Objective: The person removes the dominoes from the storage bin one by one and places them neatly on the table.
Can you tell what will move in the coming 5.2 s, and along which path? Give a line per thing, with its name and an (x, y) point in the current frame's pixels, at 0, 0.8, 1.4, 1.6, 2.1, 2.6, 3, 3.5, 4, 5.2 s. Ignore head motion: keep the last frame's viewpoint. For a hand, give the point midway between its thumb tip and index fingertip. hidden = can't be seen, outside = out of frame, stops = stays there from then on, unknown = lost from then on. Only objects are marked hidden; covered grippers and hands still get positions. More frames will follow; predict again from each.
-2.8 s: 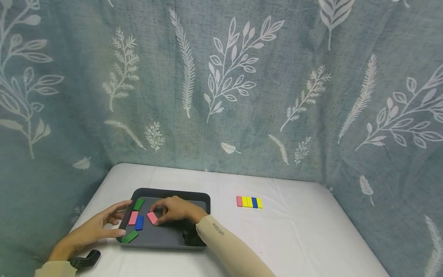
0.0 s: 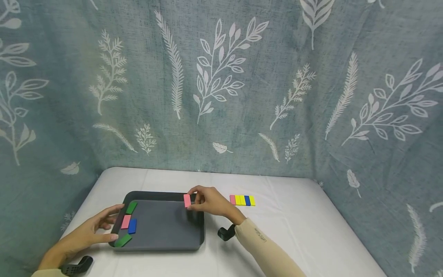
pink domino: (187, 200) (208, 202) (220, 209) (224, 209) (232, 211) (234, 209) (234, 209) (234, 209) hidden (233, 210)
right hand: (195, 200) (214, 201) (226, 208) (230, 208) (238, 209) (240, 208) (240, 208) (239, 207) (226, 200) (181, 200)

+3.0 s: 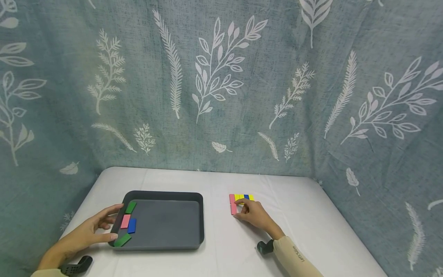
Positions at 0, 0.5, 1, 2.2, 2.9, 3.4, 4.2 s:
right hand: (239, 207) (239, 206) (226, 200) (180, 200) (163, 203) (153, 209) (146, 215)

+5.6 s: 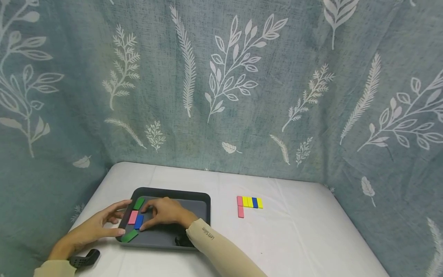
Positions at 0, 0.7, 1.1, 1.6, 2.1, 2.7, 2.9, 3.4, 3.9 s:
blue domino: (139, 222) (140, 215) (142, 214) (147, 208) (161, 204) (171, 202) (175, 202) (188, 200) (206, 199)
right hand: (150, 218) (150, 213) (152, 211) (157, 206) (170, 202) (180, 200) (184, 200) (197, 199) (213, 198)

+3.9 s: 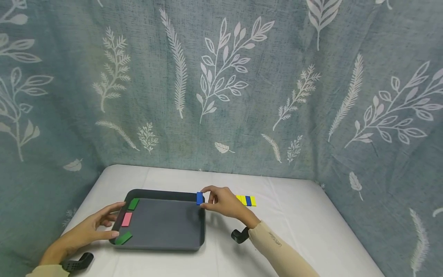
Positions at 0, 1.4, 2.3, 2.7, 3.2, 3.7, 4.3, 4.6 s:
blue domino: (199, 199) (231, 208) (237, 212) (241, 211) (241, 210) (240, 210) hidden hidden
right hand: (206, 197) (237, 207) (243, 210) (246, 209) (246, 208) (246, 207) (230, 199) (217, 196)

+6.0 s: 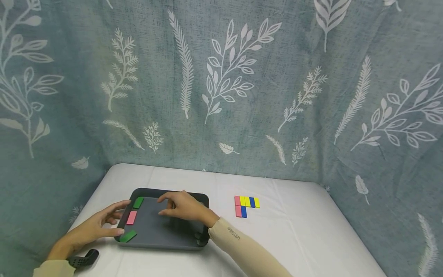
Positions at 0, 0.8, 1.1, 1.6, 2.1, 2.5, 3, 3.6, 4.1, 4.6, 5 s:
green domino: (128, 235) (128, 236) (127, 237) (147, 215) (145, 214) (143, 216) (141, 219) (144, 219) (147, 216) (154, 210) (161, 207)
right hand: (166, 205) (145, 231) (147, 232) (160, 213) (160, 212) (155, 213) (154, 217) (152, 216) (157, 213) (163, 208) (170, 205)

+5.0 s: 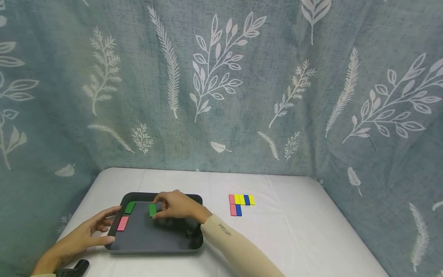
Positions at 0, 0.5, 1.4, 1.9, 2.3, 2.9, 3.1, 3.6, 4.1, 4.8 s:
green domino: (152, 210) (164, 205) (201, 200) (219, 200) (234, 203) (242, 206) (244, 208) (244, 210) (245, 210) (245, 214)
right hand: (161, 208) (172, 204) (207, 199) (224, 199) (239, 201) (247, 206) (249, 207) (250, 208) (249, 208) (243, 201)

